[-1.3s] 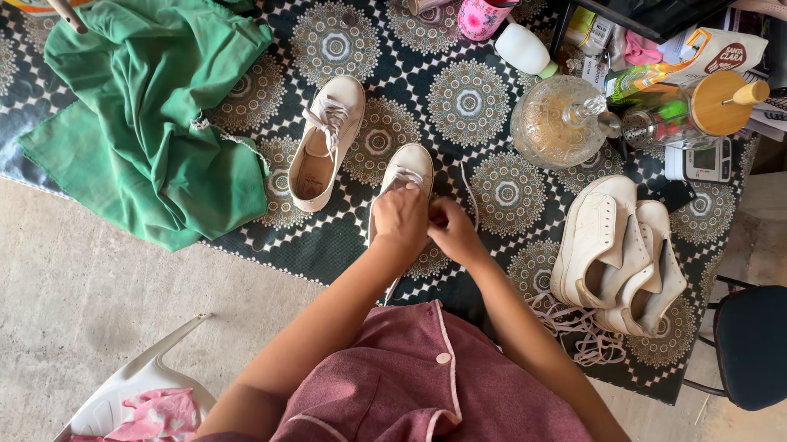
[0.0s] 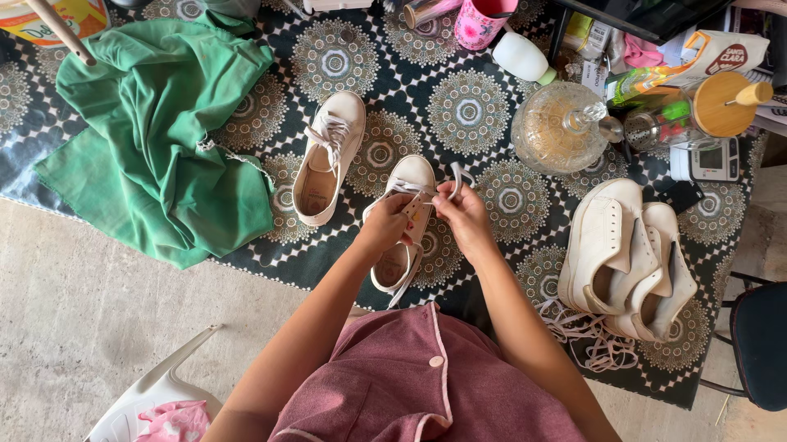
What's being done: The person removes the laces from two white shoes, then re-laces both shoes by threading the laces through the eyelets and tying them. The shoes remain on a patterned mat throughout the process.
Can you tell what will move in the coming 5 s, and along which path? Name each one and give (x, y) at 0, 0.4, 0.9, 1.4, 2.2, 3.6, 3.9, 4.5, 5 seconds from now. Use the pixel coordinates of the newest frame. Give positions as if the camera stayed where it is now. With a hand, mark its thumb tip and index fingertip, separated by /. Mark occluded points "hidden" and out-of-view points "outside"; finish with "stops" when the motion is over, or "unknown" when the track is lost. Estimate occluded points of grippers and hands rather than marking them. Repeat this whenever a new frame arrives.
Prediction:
white canvas sneaker: (401, 225) (399, 224) (398, 225) (400, 223) (390, 227) (417, 221) stops
white shoelace: (425, 198) (423, 196) (420, 199) (424, 197) (418, 202) (408, 238) (420, 228) (446, 204) (444, 198)
left hand: (405, 215)/(418, 201) (407, 217)/(419, 200) (406, 209)/(421, 196) (408, 214)/(407, 201) (405, 219)/(404, 217) (302, 311)/(305, 301) (396, 273)/(408, 257) (404, 209)/(397, 195) (399, 216)/(414, 195)
right hand: (436, 199)/(438, 194) (428, 197)/(436, 187) (424, 197)/(433, 192) (416, 204)/(444, 172) (412, 220)/(447, 175) (441, 209)/(455, 172) (426, 274)/(411, 252) (548, 158)/(539, 144) (481, 175)/(484, 172)

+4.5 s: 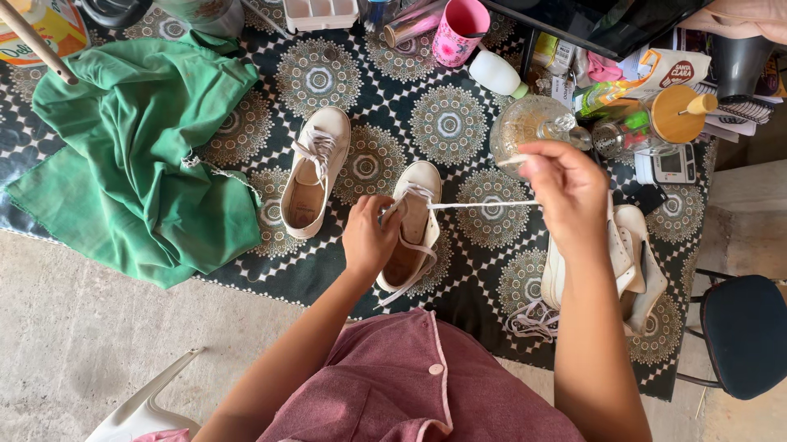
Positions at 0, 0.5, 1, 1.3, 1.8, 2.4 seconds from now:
white shoelace: (439, 206) (435, 203) (434, 218) (421, 222) (412, 212) (404, 219)
left hand: (397, 215)/(390, 202) (392, 221)/(406, 201) (400, 237)/(399, 229) (380, 214)/(394, 216) (514, 232)/(508, 226) (386, 213)/(383, 190)
right hand: (532, 160)/(523, 148) (470, 180)/(472, 177) (479, 252)/(480, 249) (435, 241)/(434, 238) (286, 285)/(272, 292) (410, 237)/(402, 225)

